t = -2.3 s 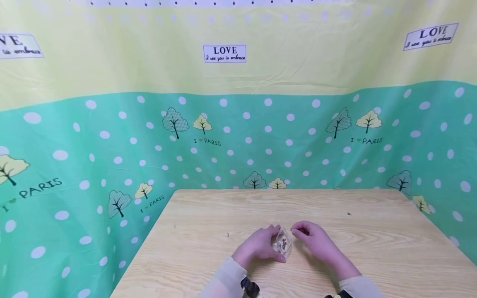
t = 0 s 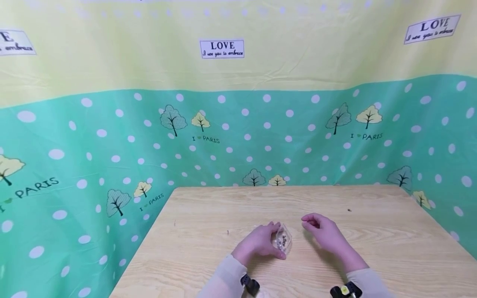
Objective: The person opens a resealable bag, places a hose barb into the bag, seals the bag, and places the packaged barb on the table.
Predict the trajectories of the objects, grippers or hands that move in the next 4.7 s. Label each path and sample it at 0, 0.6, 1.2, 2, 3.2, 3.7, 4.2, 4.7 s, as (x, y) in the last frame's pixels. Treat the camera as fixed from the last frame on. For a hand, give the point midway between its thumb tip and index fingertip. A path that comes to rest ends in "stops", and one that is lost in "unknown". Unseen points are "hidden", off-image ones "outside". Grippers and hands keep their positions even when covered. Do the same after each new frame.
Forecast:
right hand: (302, 224) (336, 220) (354, 213) stops

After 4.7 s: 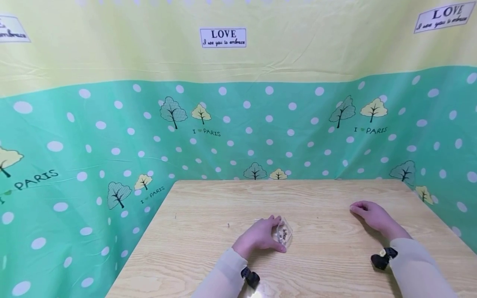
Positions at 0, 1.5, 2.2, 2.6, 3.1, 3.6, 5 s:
right hand: (352, 208) (296, 220) (288, 226) (287, 225) (288, 227) (288, 241) (284, 251)

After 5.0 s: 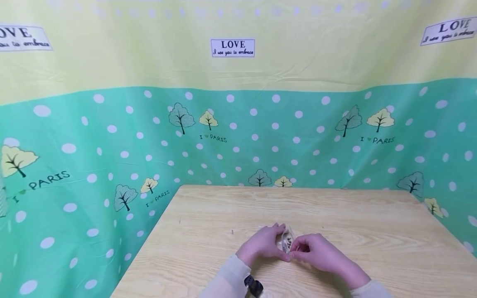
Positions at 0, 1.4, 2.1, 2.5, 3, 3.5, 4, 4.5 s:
clear resealable plastic bag: (287, 243) (288, 243) (289, 242) (291, 239) (290, 252) (289, 252) (289, 242) (291, 223)
left hand: (287, 244) (287, 245) (288, 245) (284, 240) (280, 235) (283, 232) (280, 220) (281, 206)
right hand: (289, 259) (292, 259) (293, 255) (301, 247) (305, 239) (305, 240) (305, 231) (309, 215)

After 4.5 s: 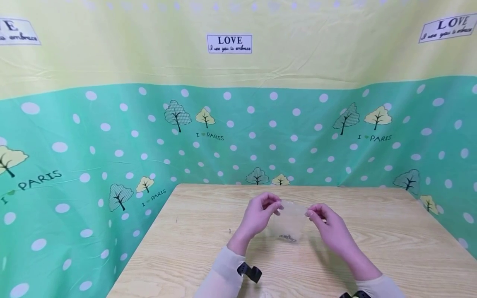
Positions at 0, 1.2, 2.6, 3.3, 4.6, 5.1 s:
clear resealable plastic bag: (289, 222) (292, 218) (291, 228) (294, 232) stops
left hand: (279, 205) (282, 202) (290, 214) (296, 220) (288, 216) (282, 213)
right hand: (307, 213) (310, 208) (302, 216) (300, 221) (307, 221) (313, 221)

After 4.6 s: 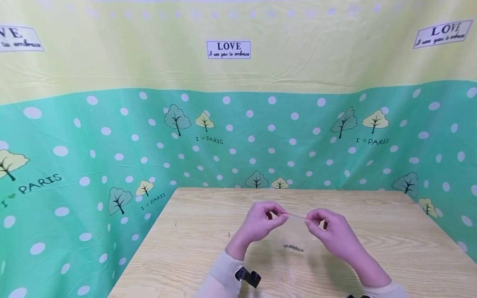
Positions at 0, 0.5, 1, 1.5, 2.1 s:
right hand: (305, 224) (311, 223) (314, 225) (317, 226) (305, 229)

